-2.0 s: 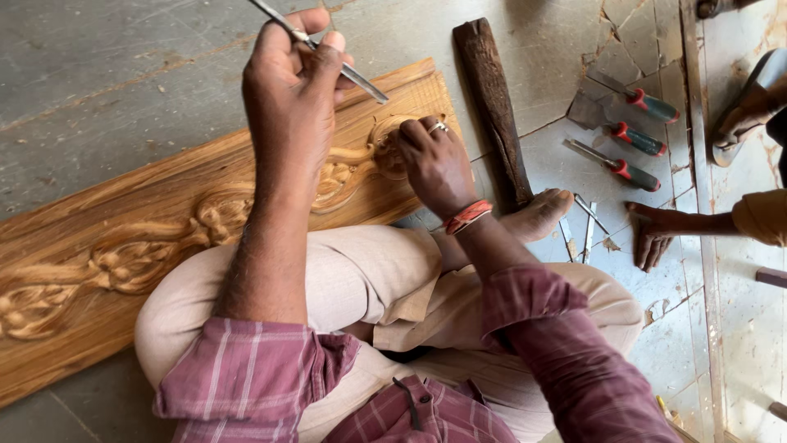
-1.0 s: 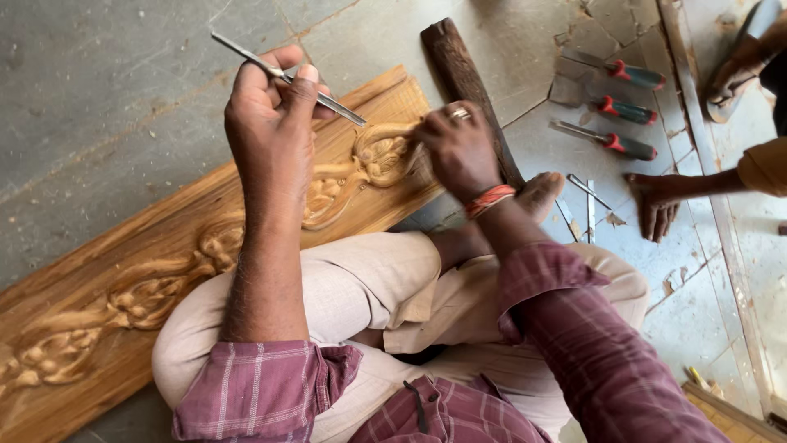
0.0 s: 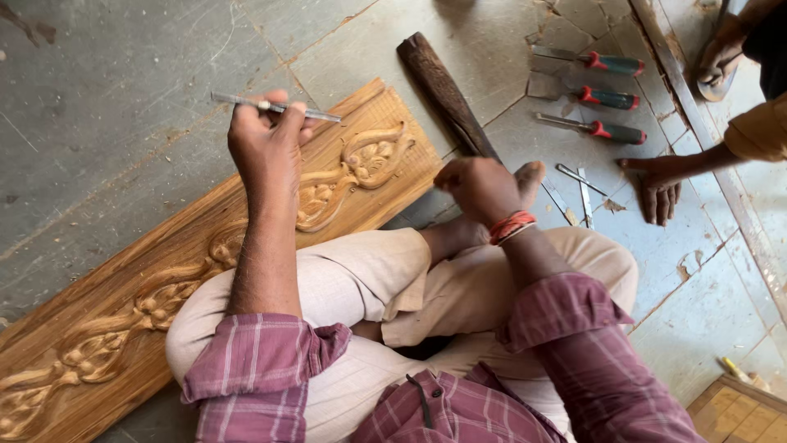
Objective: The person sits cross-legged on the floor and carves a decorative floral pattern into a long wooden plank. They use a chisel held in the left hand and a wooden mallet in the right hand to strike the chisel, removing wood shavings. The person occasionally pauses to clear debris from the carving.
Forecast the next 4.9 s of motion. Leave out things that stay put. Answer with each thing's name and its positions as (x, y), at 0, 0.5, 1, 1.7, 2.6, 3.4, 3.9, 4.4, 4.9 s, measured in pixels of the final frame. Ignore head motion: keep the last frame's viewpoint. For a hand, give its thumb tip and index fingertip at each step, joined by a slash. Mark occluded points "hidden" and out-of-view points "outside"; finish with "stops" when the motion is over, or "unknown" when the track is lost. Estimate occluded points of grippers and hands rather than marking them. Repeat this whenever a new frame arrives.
slim steel carving chisel: (275, 108) (339, 173) (340, 170) hidden hidden hidden hidden hidden hidden
dark wooden stick mallet: (453, 103) (448, 115) (435, 89) (382, 140) (379, 127) (383, 131) (380, 125) (388, 126) (387, 128)
left hand: (295, 109)/(281, 98) (347, 164)/(337, 161) (349, 159)/(347, 157) (364, 161)/(350, 156) (360, 160)/(348, 151) (362, 153)/(347, 144) (362, 156)/(361, 150) (363, 157)/(352, 147) (363, 151)/(351, 142)
right hand: (448, 185)/(439, 182) (449, 154)/(471, 132) (429, 132)/(441, 121) (388, 143)/(358, 115) (387, 125)/(355, 109) (377, 121)/(350, 108) (386, 125)/(355, 106) (385, 124)/(369, 110) (391, 120)/(371, 108)

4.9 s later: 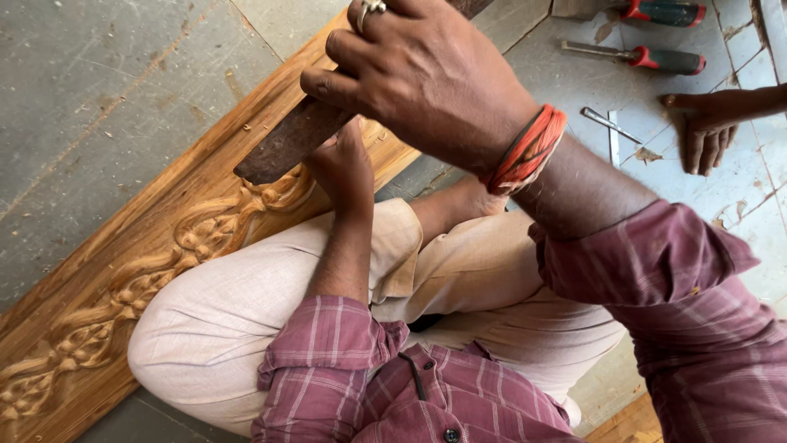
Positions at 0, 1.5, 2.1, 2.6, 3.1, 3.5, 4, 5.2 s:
slim steel carving chisel: hidden (365, 49) (414, 68) (419, 74) (412, 75) (415, 71) (418, 74) (404, 81)
dark wooden stick mallet: (352, 90) (523, 109) (520, 110) (522, 109) (510, 107) (527, 107) (505, 104) (485, 97)
left hand: (348, 106)/(335, 93) (370, 62)/(369, 13) (404, 87)/(427, 64) (401, 92)/(415, 79) (397, 90)/(413, 78) (396, 85)/(412, 76) (395, 84)/(414, 76) (392, 93)/(405, 82)
right hand: (353, 81)/(321, 67) (500, 119)/(499, 92) (498, 117)/(504, 78) (494, 121)/(527, 58) (482, 128)/(533, 60) (496, 118)/(541, 52) (479, 132)/(525, 60) (474, 147)/(522, 75)

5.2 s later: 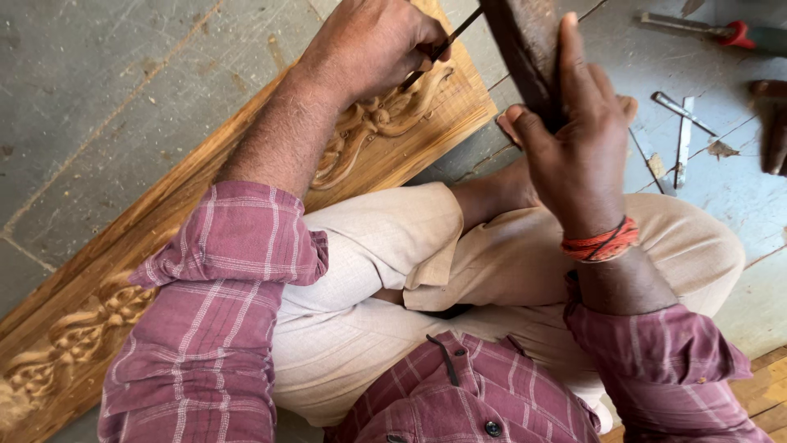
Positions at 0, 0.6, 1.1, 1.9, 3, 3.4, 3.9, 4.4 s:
slim steel carving chisel: (443, 47) (434, 53) (423, 62) (373, 138) (374, 149) hidden hidden hidden
dark wooden stick mallet: (531, 62) (520, 54) (482, 39) (560, 80) (424, 118) (430, 125) (447, 109) (440, 110)
left hand: (429, 60)/(444, 48) (432, 67)/(442, 56) (419, 79)/(418, 75) (386, 125)/(380, 111) (395, 119)/(392, 111) (394, 116)/(383, 110) (393, 115)/(388, 115) (401, 115)/(387, 109)
right hand: (515, 122)/(578, 32) (509, 126)/(567, 30) (519, 123)/(557, 31) (537, 103)/(575, 39) (478, 144)/(492, 76) (467, 102)/(430, 87) (479, 96)/(437, 75) (477, 94)/(434, 73)

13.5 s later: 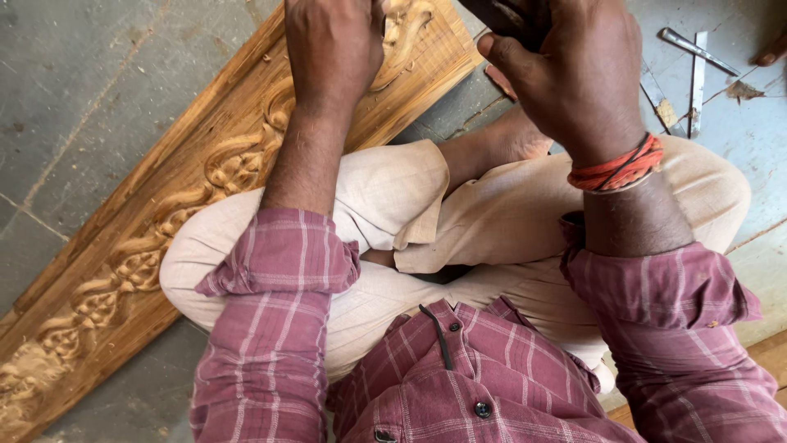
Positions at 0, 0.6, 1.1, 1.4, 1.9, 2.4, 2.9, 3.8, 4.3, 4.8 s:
slim steel carving chisel: hidden (367, 2) (328, 43) (285, 61) (306, 36) outside outside (360, 12) (368, 22) (308, 47)
dark wooden stick mallet: (510, 15) (462, 1) outside outside outside outside outside outside (491, 1) outside
left hand: outside (371, 12)/outside (356, 54)/(346, 52) (314, 53)/(309, 58) (321, 35)/(296, 13) (361, 6)/outside outside outside (362, 1)/outside (317, 9)/(317, 7)
right hand: (496, 40)/(520, 10) (492, 47)/(510, 9) (503, 40)/outside (492, 34)/outside (482, 20)/outside (469, 22)/outside (467, 23)/outside (465, 27)/outside (458, 33)/outside (471, 33)/outside

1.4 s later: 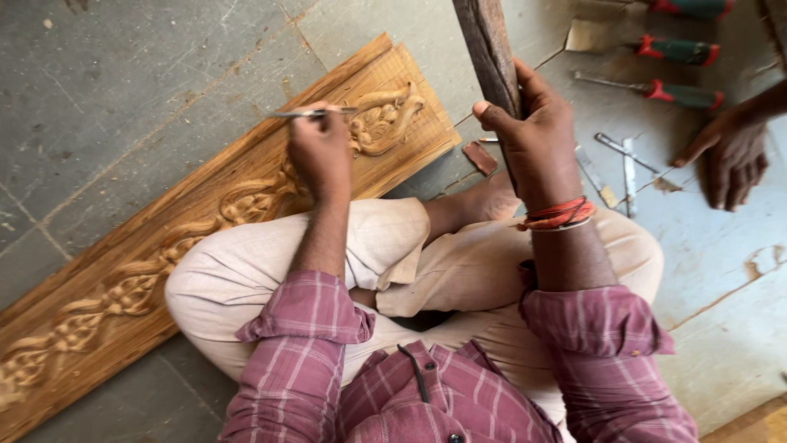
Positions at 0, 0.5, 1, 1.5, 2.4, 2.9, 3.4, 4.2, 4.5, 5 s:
slim steel carving chisel: (314, 113) (334, 97) (375, 71) (373, 69) (379, 86) (384, 94) (335, 104) (343, 127) (349, 126) (342, 121)
dark wooden stick mallet: (496, 68) (492, 64) (485, 81) (484, 82) (481, 86) (479, 89) (485, 85) (486, 89) (485, 91) (479, 94)
left hand: (338, 110)/(332, 113) (346, 98)/(329, 80) (381, 82)/(374, 62) (375, 71)/(373, 59) (378, 74)/(379, 71) (381, 79)/(379, 77) (347, 80)/(347, 78) (356, 119)/(359, 117) (360, 120)/(362, 113) (353, 112)/(349, 101)
right hand: (479, 110)/(499, 59) (472, 100)/(493, 55) (463, 100)/(484, 52) (462, 101)/(481, 50) (460, 103)/(477, 54) (456, 106)/(471, 58) (465, 107)/(483, 54) (465, 112)/(487, 61) (466, 116)/(486, 65) (461, 116)/(477, 69)

